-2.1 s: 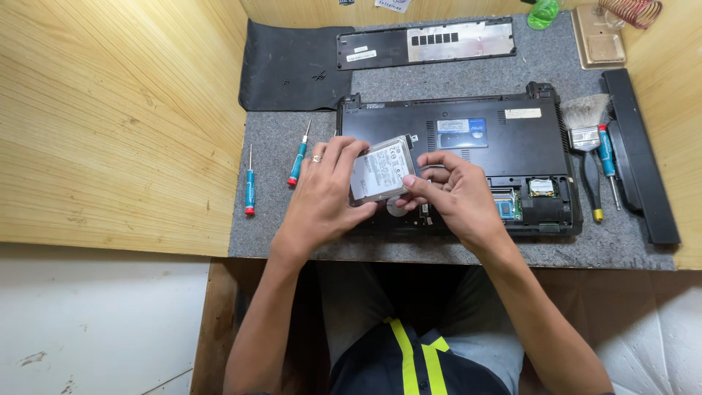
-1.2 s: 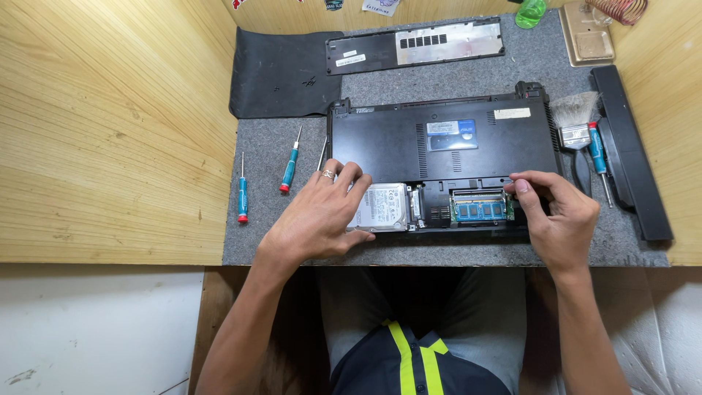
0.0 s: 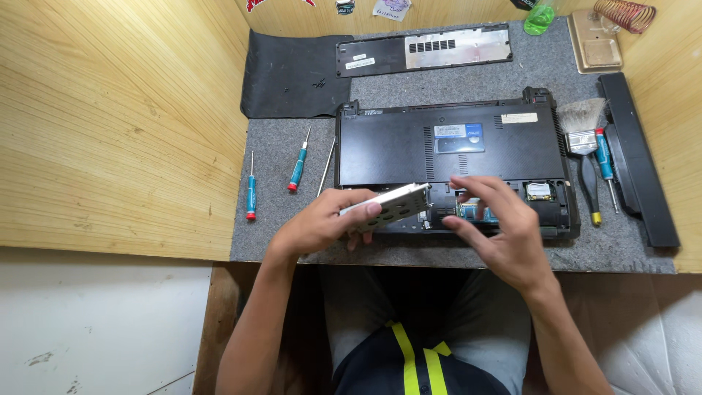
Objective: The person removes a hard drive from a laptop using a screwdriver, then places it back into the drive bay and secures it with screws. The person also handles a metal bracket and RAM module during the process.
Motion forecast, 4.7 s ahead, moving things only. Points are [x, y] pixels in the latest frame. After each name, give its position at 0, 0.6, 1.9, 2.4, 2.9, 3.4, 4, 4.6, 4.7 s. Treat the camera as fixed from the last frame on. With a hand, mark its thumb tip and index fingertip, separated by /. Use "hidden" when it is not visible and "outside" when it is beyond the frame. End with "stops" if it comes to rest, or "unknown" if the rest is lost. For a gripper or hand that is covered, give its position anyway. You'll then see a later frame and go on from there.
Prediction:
left hand: [377, 207]/[389, 214] [388, 245]/[384, 186] [393, 239]/[393, 195] [379, 237]/[381, 201] [344, 241]/[346, 237] [356, 237]/[349, 226] [361, 245]/[355, 229] [384, 238]/[357, 232] [384, 237]/[357, 231]
right hand: [447, 215]/[451, 179] [414, 207]/[410, 204] [531, 191]/[524, 188] [531, 193]/[523, 189] [423, 218]/[417, 214] [369, 213]/[358, 213] [371, 216]/[348, 203] [399, 223]/[364, 199] [397, 221]/[364, 198]

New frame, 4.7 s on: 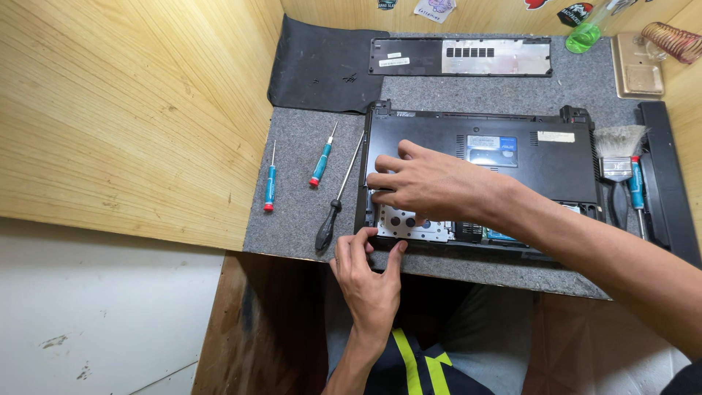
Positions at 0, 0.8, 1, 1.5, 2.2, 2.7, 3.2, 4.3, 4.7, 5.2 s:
small teal screwdriver with red cap: [322, 160] [322, 160] [322, 160] [322, 160] [322, 160] [322, 160] [322, 160] [310, 146] [309, 141] [287, 130]
left hand: [403, 242]/[377, 233] [407, 240]/[385, 231] [410, 241]/[385, 232] [404, 245]/[384, 232] [403, 244]/[384, 231] [402, 244]/[384, 231] [383, 246]/[374, 230] [313, 150]/[306, 147] [313, 142]/[308, 139] [288, 133]/[283, 133]
right hand: [416, 227]/[386, 200] [428, 224]/[380, 198] [431, 223]/[387, 199] [475, 263]/[476, 223] [472, 253]/[472, 223] [471, 253]/[460, 231] [473, 255]/[460, 232] [474, 255]/[462, 229] [471, 256]/[468, 219] [339, 78]/[332, 72]

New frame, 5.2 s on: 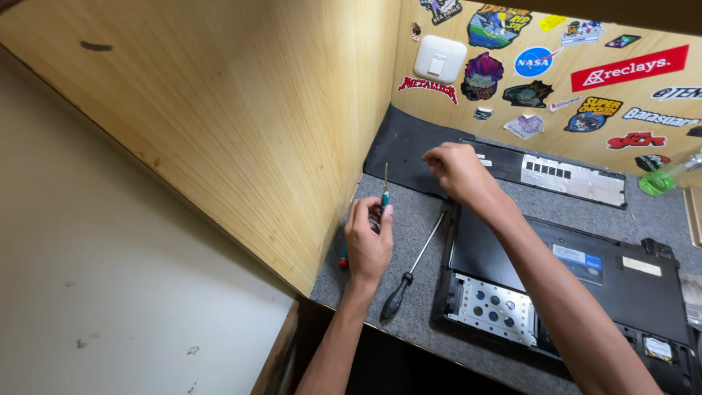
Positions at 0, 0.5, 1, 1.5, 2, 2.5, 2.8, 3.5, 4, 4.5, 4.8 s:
small teal screwdriver with red cap: [385, 202] [387, 198] [388, 199] [390, 198] [387, 197] [398, 207] [397, 209] [445, 229] [459, 234] stops
tiny black screw: hidden hidden hidden hidden hidden hidden hidden [510, 245] [510, 245] [510, 244] [539, 252]
left hand: [387, 206]/[382, 204] [391, 202]/[384, 201] [392, 203]/[385, 200] [394, 204]/[386, 201] [388, 200]/[385, 200] [398, 209]/[397, 207] [399, 213]/[397, 211] [446, 233]/[449, 228] [461, 236]/[466, 233] stops
right hand: [432, 166]/[426, 160] [401, 165]/[402, 164] [409, 162]/[404, 164] [406, 165]/[401, 160] [425, 145]/[425, 137] [501, 239]/[498, 231] [511, 248]/[503, 245] [619, 298]/[621, 286] [529, 257]/[529, 246] [518, 248]/[516, 242] [542, 253]/[545, 247]

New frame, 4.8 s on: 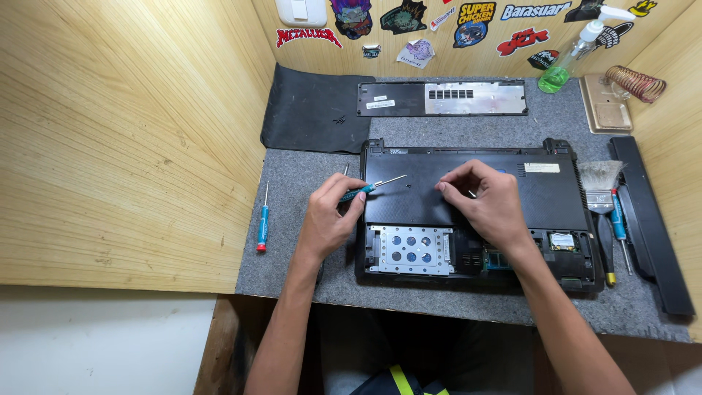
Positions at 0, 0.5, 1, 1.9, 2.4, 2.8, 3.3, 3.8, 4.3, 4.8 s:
small teal screwdriver with red cap: [365, 190] [390, 208] [405, 223] [397, 246] [403, 240] [413, 229] [415, 239] [420, 246] [427, 254] [444, 258]
tiny black screw: [438, 187] [437, 200] [447, 216] [438, 242] [432, 240] [435, 238] [445, 252] [452, 260] [458, 274] [468, 273]
left hand: [362, 192]/[368, 185] [384, 212]/[394, 205] [391, 230]/[405, 222] [387, 252]/[396, 246] [396, 245]/[402, 242] [423, 232]/[430, 229] [413, 231]/[417, 231] [415, 237]/[422, 237] [427, 251]/[433, 250] [447, 257]/[450, 257]
right hand: [442, 187]/[444, 181] [439, 205]/[444, 193] [450, 217]/[456, 208] [440, 248]/[441, 240] [438, 243]/[432, 240] [444, 245]/[439, 239] [450, 251]/[443, 245] [458, 265]/[448, 255] [479, 264]/[467, 255] [493, 257]/[486, 259]

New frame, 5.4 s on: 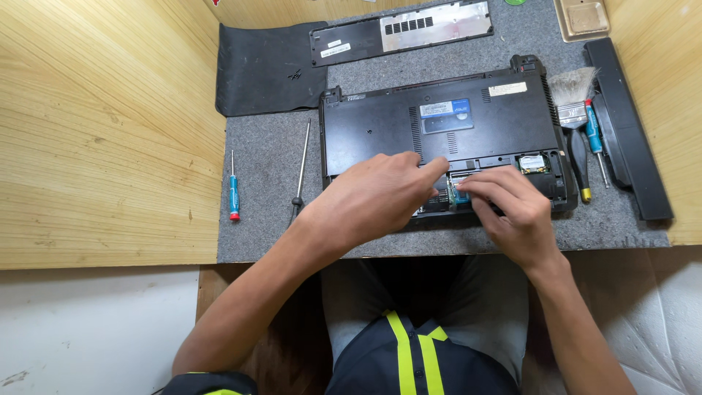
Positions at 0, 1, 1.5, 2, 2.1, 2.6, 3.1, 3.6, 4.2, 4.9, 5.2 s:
left hand: [421, 192]/[423, 183] [421, 189]/[453, 174] [422, 192]/[454, 170] [421, 187]/[454, 180] [426, 190]/[448, 181] [440, 181]/[437, 173] [446, 207]/[455, 177] [420, 198]/[460, 185] [407, 196]/[443, 180] [432, 181]/[436, 177] [407, 191]/[418, 188]
right hand: [470, 185]/[459, 187] [482, 182]/[472, 181] [483, 182]/[472, 181] [482, 181]/[473, 182] [482, 182]/[472, 182] [453, 213]/[454, 191] stops

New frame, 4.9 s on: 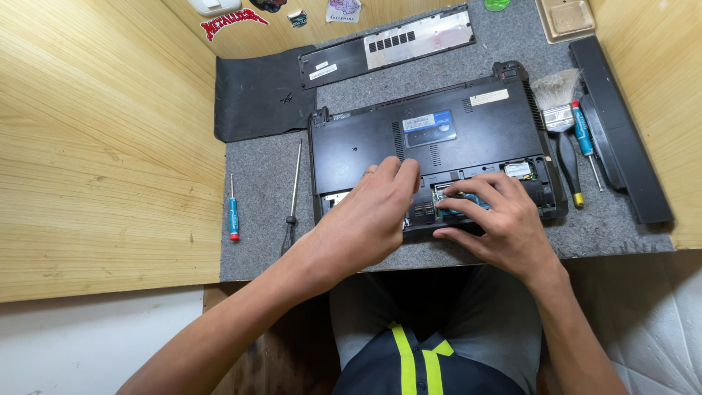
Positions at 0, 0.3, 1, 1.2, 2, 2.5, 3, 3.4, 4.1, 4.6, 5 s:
left hand: [405, 197]/[411, 193] [384, 207]/[397, 204] [409, 198]/[398, 192] [393, 210]/[407, 200] [410, 209]/[418, 201] [390, 209]/[377, 214] [382, 215]/[380, 224] [399, 200]/[390, 194] [385, 214]/[386, 219] [382, 216]/[388, 224] [405, 215]/[403, 206]

